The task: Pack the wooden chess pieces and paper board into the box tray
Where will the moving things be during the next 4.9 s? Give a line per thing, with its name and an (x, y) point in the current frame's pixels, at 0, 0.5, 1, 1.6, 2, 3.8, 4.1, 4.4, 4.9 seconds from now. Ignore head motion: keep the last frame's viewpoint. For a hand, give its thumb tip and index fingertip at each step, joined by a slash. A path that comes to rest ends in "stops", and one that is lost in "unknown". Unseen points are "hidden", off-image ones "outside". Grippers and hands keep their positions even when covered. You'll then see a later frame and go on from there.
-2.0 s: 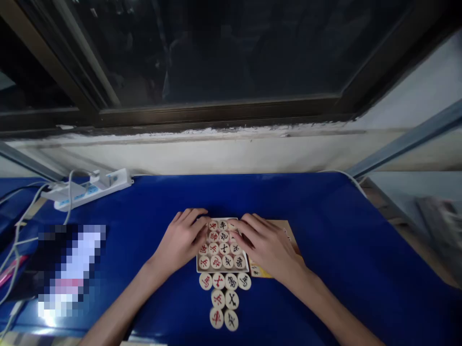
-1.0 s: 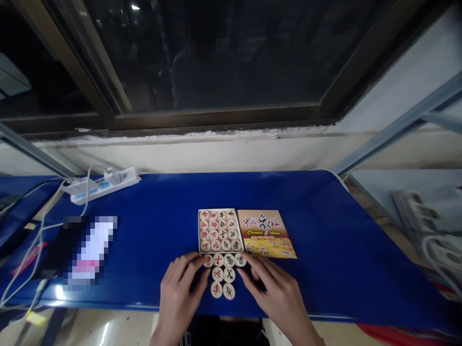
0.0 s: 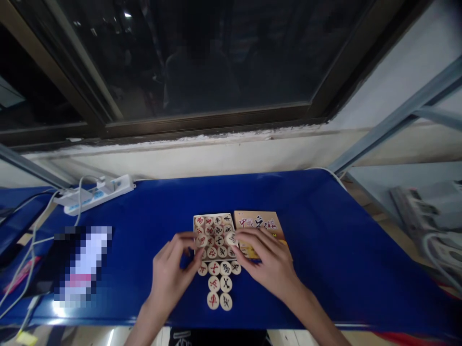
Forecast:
round wooden piece, red character: (201, 240) (208, 220) stops
round wooden piece, black character: (232, 238) (218, 219) stops
round wooden piece, red character: (202, 269) (202, 269) (202, 269) (202, 269) (202, 269) (199, 283) (195, 260) (210, 221) (211, 228)
round wooden piece, black character: (236, 267) (236, 267) (236, 267) (236, 267) (236, 267) hidden (238, 269) (223, 221) (223, 230)
left hand: (198, 247)/(195, 253) (207, 224)/(208, 220) (206, 224)/(209, 214) (209, 226)/(212, 219) (208, 225)/(209, 216) (190, 289)/(193, 276) (190, 265)/(194, 258) (210, 227)/(210, 218) (211, 235)/(209, 225)
right hand: (237, 244)/(231, 240) (221, 224)/(218, 221) (224, 222)/(218, 220) (226, 224)/(218, 221) (227, 224)/(221, 226) unknown

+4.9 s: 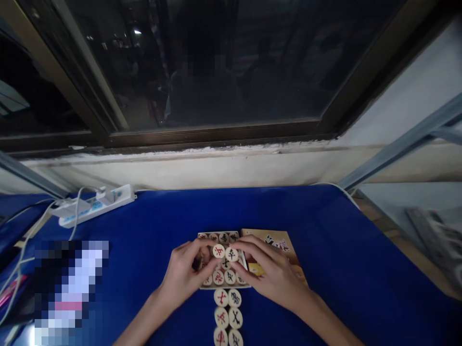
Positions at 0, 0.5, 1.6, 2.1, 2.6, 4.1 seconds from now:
round wooden piece, red character: (219, 251) (205, 249) (203, 253) stops
round wooden piece, red character: (221, 337) (221, 337) (221, 337) (221, 337) (211, 319) (215, 250)
round wooden piece, black character: (235, 339) (235, 339) (235, 339) (235, 339) hidden (225, 251)
left hand: (219, 259)/(216, 247) (208, 255)/(206, 244) (198, 245)/(202, 242) outside/(209, 330) (207, 324)/(209, 311) (213, 253)/(215, 247)

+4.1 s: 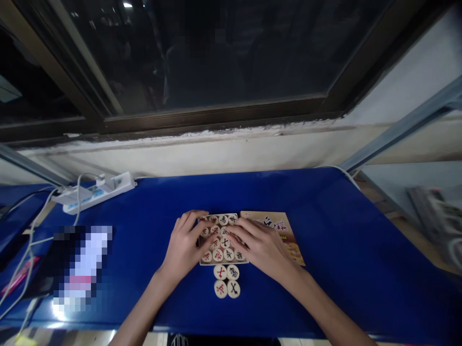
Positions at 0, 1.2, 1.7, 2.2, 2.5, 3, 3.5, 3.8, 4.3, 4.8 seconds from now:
round wooden piece, red character: (220, 288) (220, 288) (221, 290) (211, 289) (215, 273) (216, 273) (207, 255) (205, 246) (205, 239) (205, 239)
round wooden piece, black character: (233, 288) (233, 288) (237, 292) (241, 295) (230, 270) (230, 274) (241, 257) (238, 245) (238, 241) (237, 240)
left hand: (213, 233)/(214, 227) (219, 298)/(216, 282) (219, 295)/(217, 281) (209, 294)/(210, 283) (216, 278)/(214, 269) (220, 279)/(214, 270) (208, 259)/(205, 251) (206, 249)/(203, 239) (206, 245)/(205, 239) (205, 247)/(207, 242)

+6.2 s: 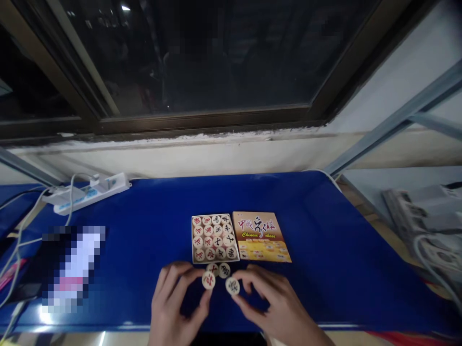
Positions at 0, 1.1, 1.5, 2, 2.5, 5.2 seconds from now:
round wooden piece, red character: (209, 280) (207, 242) stops
round wooden piece, black character: (232, 285) (219, 240) stops
left hand: (202, 282)/(206, 273) (203, 243)/(204, 233) (204, 242)/(208, 238) (200, 239)/(205, 237) (205, 242)/(210, 238) (208, 286)/(207, 265)
right hand: (238, 288)/(233, 283) (226, 245)/(220, 236) (225, 244)/(219, 242) (224, 244)/(217, 242) (226, 244)/(216, 241) (231, 289)/(225, 272)

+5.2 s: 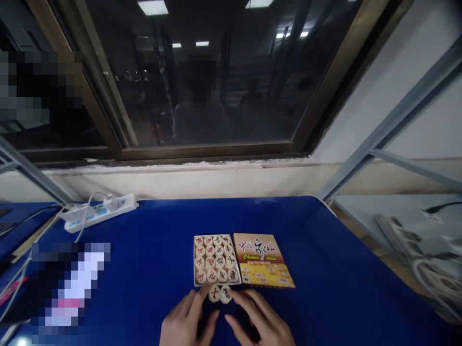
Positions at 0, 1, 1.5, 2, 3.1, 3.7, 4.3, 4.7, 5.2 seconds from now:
yellow Chinese chess box lid: (262, 259) (262, 259) (262, 259) (262, 259) (262, 259) (262, 259) (267, 274) (279, 284) (217, 258)
round wooden piece, red character: (214, 293) (210, 291) (196, 278) (200, 279) (200, 278) (200, 278) (200, 278) (200, 278) hidden
round wooden piece, black character: (226, 294) (227, 293) (237, 280) (234, 278) (235, 277) (235, 277) (235, 277) (235, 277) hidden
round wooden piece, red character: hidden hidden (214, 297) (214, 297) (211, 301) (210, 274) (213, 276) (213, 276) hidden
round wooden piece, black character: hidden hidden (225, 298) (225, 298) (230, 307) (222, 273) (224, 274) (224, 274) hidden
left hand: (210, 312)/(209, 288) (208, 300)/(208, 289) (197, 286)/(194, 276) (199, 291)/(206, 277) (208, 306)/(209, 293) (207, 280)/(213, 270) (195, 302)/(201, 292) outside/(270, 326) (192, 308)/(192, 275)
right hand: (234, 317)/(227, 297) (231, 300)/(227, 287) (238, 288)/(234, 273) (233, 296)/(224, 287) (237, 313)/(232, 299) (231, 286)/(224, 276) (270, 327)/(265, 290) unknown

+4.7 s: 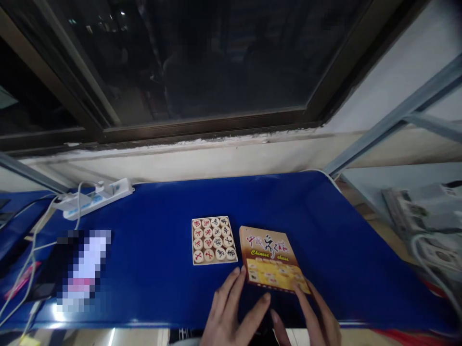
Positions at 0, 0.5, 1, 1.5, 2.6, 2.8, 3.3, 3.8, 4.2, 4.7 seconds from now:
yellow Chinese chess box lid: (271, 258) (213, 238) (212, 239) (214, 241) (213, 239) (215, 241) (212, 238) (213, 242) (212, 245) (250, 237)
left hand: outside/(261, 296) (190, 284)/(189, 258) (179, 247)/(186, 247) (203, 229)/(202, 235) (199, 215)/(200, 217) (200, 221)/(202, 216) (184, 229)/(192, 215) (200, 271)/(203, 247) (197, 271)/(202, 250) (184, 275)/(177, 251)

